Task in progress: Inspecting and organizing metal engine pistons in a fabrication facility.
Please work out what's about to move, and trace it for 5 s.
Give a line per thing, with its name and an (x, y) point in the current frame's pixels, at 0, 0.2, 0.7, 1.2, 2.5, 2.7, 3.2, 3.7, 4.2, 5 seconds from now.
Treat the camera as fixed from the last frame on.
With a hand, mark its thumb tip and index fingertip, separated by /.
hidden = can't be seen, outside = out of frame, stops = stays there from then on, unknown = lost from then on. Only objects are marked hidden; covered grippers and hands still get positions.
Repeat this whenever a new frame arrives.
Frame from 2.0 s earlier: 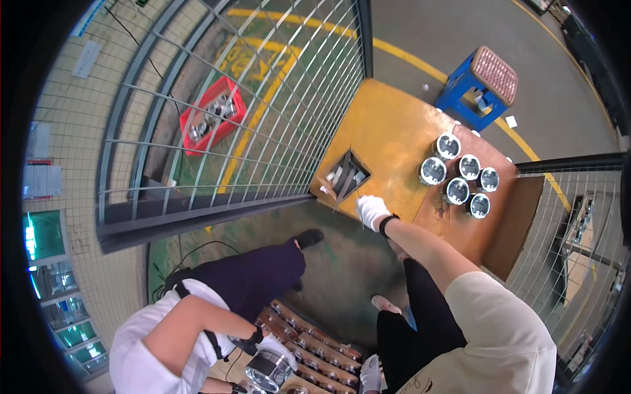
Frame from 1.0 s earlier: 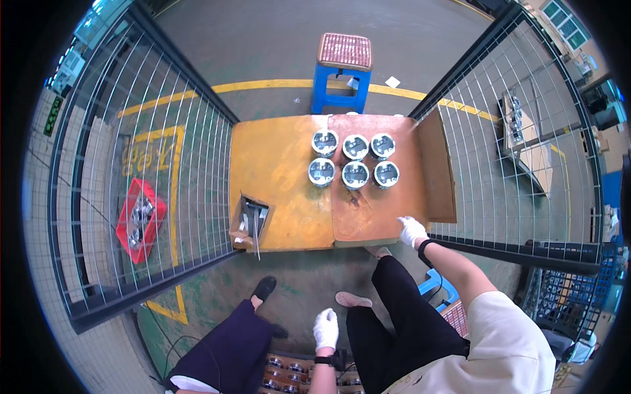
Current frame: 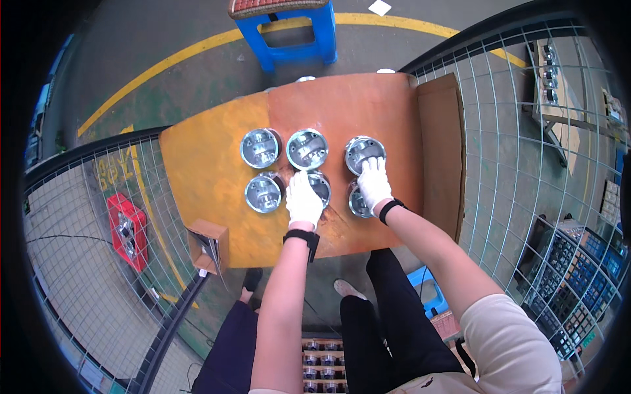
pair of shiny metal pistons: (364, 175) (378, 187) (381, 188) (380, 187) (361, 312) (345, 357) outside (288, 391) (296, 383) (295, 389)
pair of shiny metal pistons: (310, 168) (310, 168) (314, 169) (314, 165) outside outside outside outside outside outside
left hand: (311, 190)/(304, 172) (314, 186)/(312, 177) (330, 174)/(331, 157) (326, 161)/(318, 154) (343, 385)/(349, 381) outside outside outside outside outside
right hand: (367, 175)/(366, 165) (380, 190)/(381, 180) (378, 191)/(381, 184) (376, 191)/(380, 185) (309, 314)/(302, 305) (333, 356)/(331, 349) outside/(300, 391) (290, 392)/(288, 390) (301, 385)/(300, 382) outside

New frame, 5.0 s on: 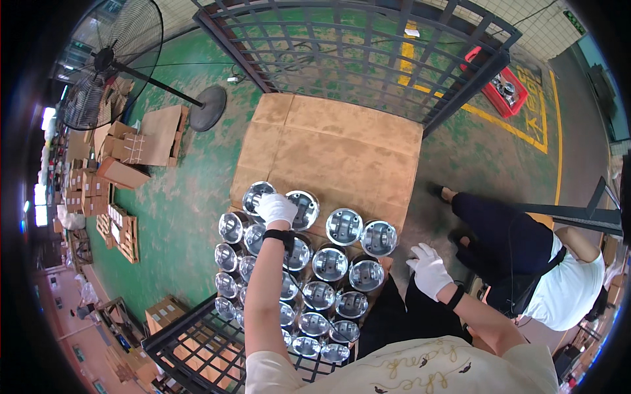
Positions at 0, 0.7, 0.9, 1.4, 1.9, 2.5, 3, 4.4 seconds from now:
pair of shiny metal pistons: (280, 205) (289, 205) (292, 208) (294, 207) (294, 219) hidden hidden hidden
narrow cardboard sheet: (493, 342) (493, 342) (493, 342) (493, 342) (493, 342) (493, 342) (493, 342) (509, 335)
left hand: (287, 205)/(281, 205) (299, 201)/(287, 199) (302, 205)/(288, 201) (305, 205)/(296, 198) (341, 284)/(339, 287) (444, 295)/(439, 294) (482, 277)/(478, 272) (492, 271)/(489, 269)
right hand: (415, 270)/(409, 264) (425, 269)/(421, 264) (425, 269)/(421, 264) (428, 272)/(424, 268) (457, 286)/(457, 285) (466, 328)/(464, 327) (442, 348)/(439, 346) (484, 349)/(484, 349)

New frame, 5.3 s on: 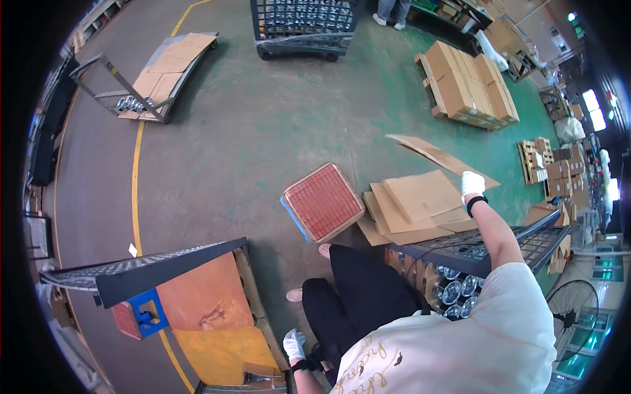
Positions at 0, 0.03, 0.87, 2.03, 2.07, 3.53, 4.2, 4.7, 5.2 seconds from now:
narrow cardboard sheet: (444, 161) (448, 165) (424, 173) stops
stained orange divider board: (205, 295) (205, 295) (205, 295) (200, 294) (202, 294) (195, 297) (193, 304) (211, 307) (194, 308)
small open cardboard box of tools: (261, 377) (261, 377) (261, 377) (261, 377) (261, 377) (247, 353) (220, 334) (200, 239) (205, 231)
left hand: (293, 331)/(295, 329) (294, 331)/(295, 329) (304, 339)/(305, 337) (261, 320)/(259, 321) (261, 319)/(259, 320) (243, 349)/(241, 336) (220, 330)/(223, 327) (204, 244)/(211, 240) (222, 291)/(221, 289)
right hand: (465, 180)/(463, 181) (468, 184)/(467, 185) (372, 233)/(374, 233) (246, 262)/(245, 261) (246, 259)/(245, 259) (215, 238)/(223, 237) (226, 274)/(233, 273) (260, 255)/(259, 254) (235, 275)/(236, 272)

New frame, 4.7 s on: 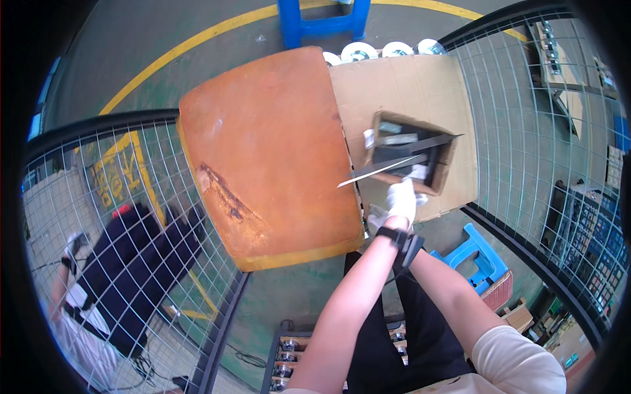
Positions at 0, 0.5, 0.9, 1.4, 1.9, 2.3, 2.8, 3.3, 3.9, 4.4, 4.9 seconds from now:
stained orange divider board: (274, 158) (269, 158) (252, 175) (239, 177) (251, 193) (320, 382) hidden (541, 378) outside (518, 383) (523, 352)
yellow divider board: (301, 256) (301, 256) (286, 265) (267, 279) (300, 321) outside hidden hidden hidden hidden outside
left hand: (410, 175)/(416, 183) (331, 215)/(330, 204) (239, 259)/(233, 259) (213, 236)/(226, 239) (203, 242)/(217, 245) (219, 301)/(221, 284) (369, 354)/(374, 293) (531, 366)/(536, 342) (554, 361)/(557, 344) (566, 319)/(572, 305) (570, 351)/(572, 335)
right hand: (378, 210)/(375, 203) (357, 214)/(358, 206) (349, 216)/(354, 214) (361, 190)/(358, 194) (364, 203)/(375, 200) (430, 362)/(437, 346) outside outside outside outside (478, 385)/(474, 377)

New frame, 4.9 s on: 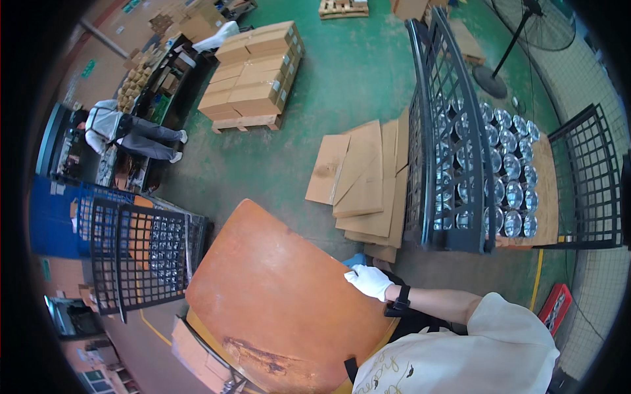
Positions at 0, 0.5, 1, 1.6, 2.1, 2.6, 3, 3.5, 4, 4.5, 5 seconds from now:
stained orange divider board: (281, 300) (259, 255) (237, 228) (213, 190) (236, 148) (223, 130) (222, 119) (259, 95) (299, 77) (304, 81) (307, 70)
yellow divider board: (212, 340) (187, 279) (180, 222) (160, 173) (191, 141) (182, 113) (187, 90) (224, 58) (276, 40) (296, 37) (287, 29)
left hand: outside (225, 349)/(224, 352) (194, 281)/(197, 278) (164, 235)/(167, 233) (186, 189)/(194, 193) (168, 165)/(174, 170) (164, 149)/(168, 150) (198, 107)/(202, 105) (242, 82)/(249, 78) (258, 61)/(262, 67) (260, 61)/(264, 66)
right hand: (347, 274)/(352, 274) (329, 241)/(337, 243) (287, 243)/(299, 244) (257, 209)/(268, 214) (269, 165)/(279, 171) (244, 151)/(252, 159) (243, 137)/(246, 146) (271, 112)/(272, 120) (292, 101)/(295, 111) (294, 111)/(294, 119) (295, 98)/(298, 107)

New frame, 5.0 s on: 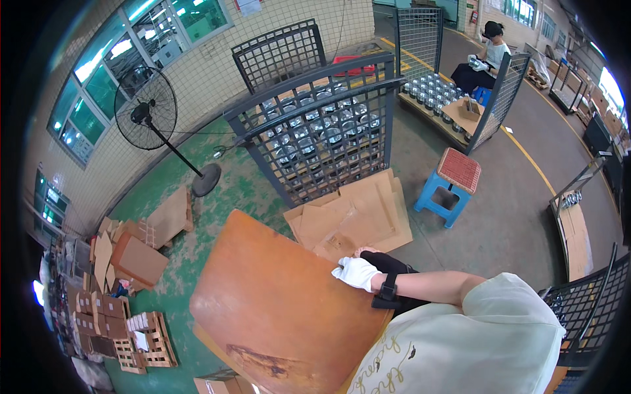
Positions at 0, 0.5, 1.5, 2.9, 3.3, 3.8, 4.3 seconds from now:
narrow cardboard sheet: (343, 243) (343, 243) (343, 243) (343, 243) (343, 243) (343, 243) (383, 220)
stained orange divider board: (276, 303) (297, 304) (386, 300) (382, 293) (385, 279) (386, 276) (392, 282)
yellow divider board: (215, 349) (234, 341) (398, 333) (372, 330) (365, 314) (368, 311) (376, 313)
brown cardboard sheet: (311, 208) (311, 208) (311, 208) (311, 208) (316, 212) (320, 233) (326, 250)
left hand: (271, 392)/(275, 387) outside/(274, 390) (330, 344)/(329, 345) (318, 209)/(315, 201) (321, 216)/(318, 204) (329, 233)/(328, 235) (341, 260)/(339, 254)
right hand: (336, 270)/(342, 269) (355, 274)/(362, 275) (429, 276)/(436, 280) (428, 265)/(431, 274) (431, 255)/(432, 264) (432, 253)/(436, 261) (437, 252)/(439, 262)

